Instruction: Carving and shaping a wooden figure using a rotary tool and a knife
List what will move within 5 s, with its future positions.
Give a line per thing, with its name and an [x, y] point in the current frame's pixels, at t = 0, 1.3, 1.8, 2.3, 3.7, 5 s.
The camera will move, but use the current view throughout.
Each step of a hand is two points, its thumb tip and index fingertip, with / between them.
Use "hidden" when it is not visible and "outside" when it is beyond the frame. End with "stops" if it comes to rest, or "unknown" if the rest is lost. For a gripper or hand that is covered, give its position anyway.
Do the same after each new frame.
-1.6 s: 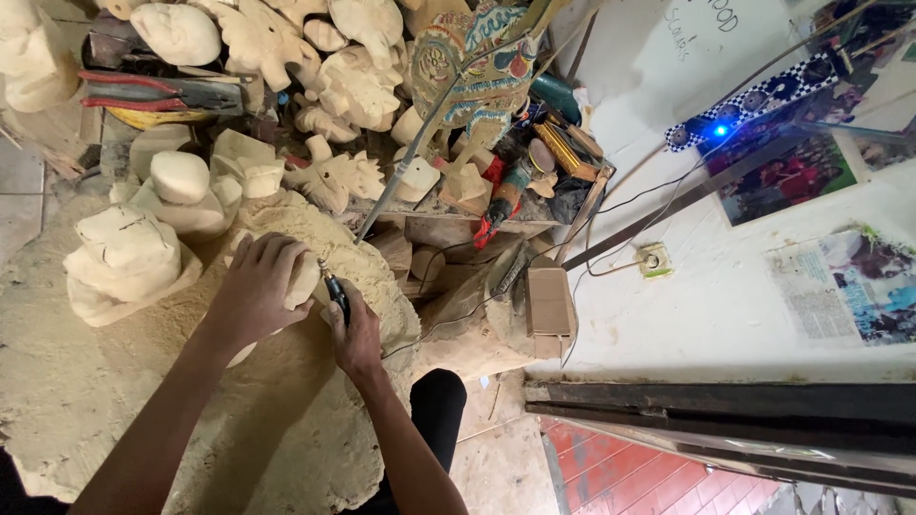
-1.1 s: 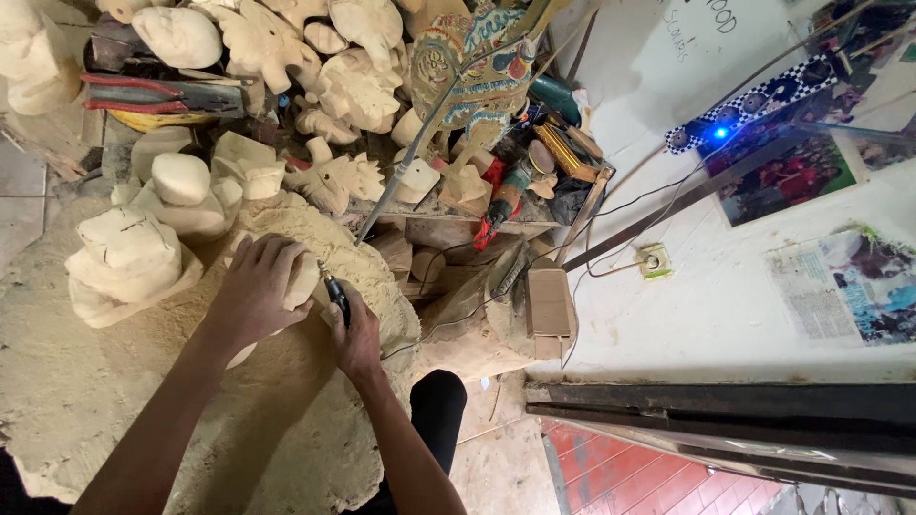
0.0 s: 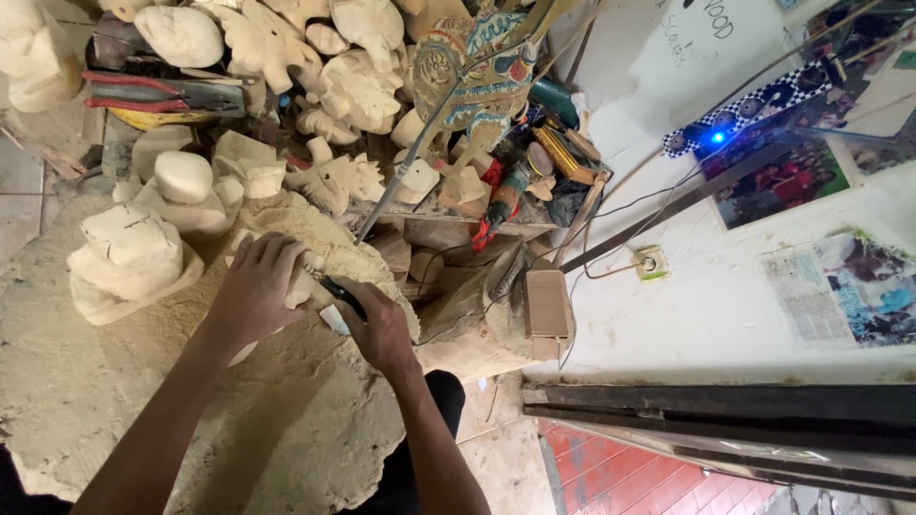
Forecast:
black rotary carving tool: [341, 293] [348, 299] [358, 300] [344, 304] [333, 319] [336, 307]
right hand: [335, 301]/[337, 286] [346, 306]/[340, 286] [357, 305]/[354, 286] [336, 305]/[339, 305] [323, 317]/[322, 309] [327, 310]/[331, 303]

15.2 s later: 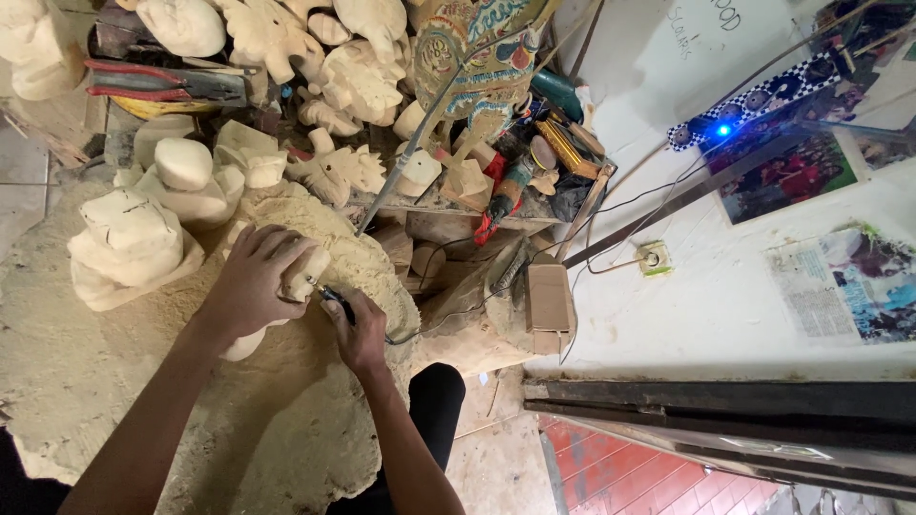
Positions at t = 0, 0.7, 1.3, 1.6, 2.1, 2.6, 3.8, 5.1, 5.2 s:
black rotary carving tool: [336, 298] [337, 291] [334, 295] [339, 284] stops
right hand: [323, 300]/[329, 294] [329, 293]/[333, 287] [326, 296]/[331, 292] [330, 285]/[335, 278] [329, 285]/[333, 273] [337, 278]/[341, 268] stops

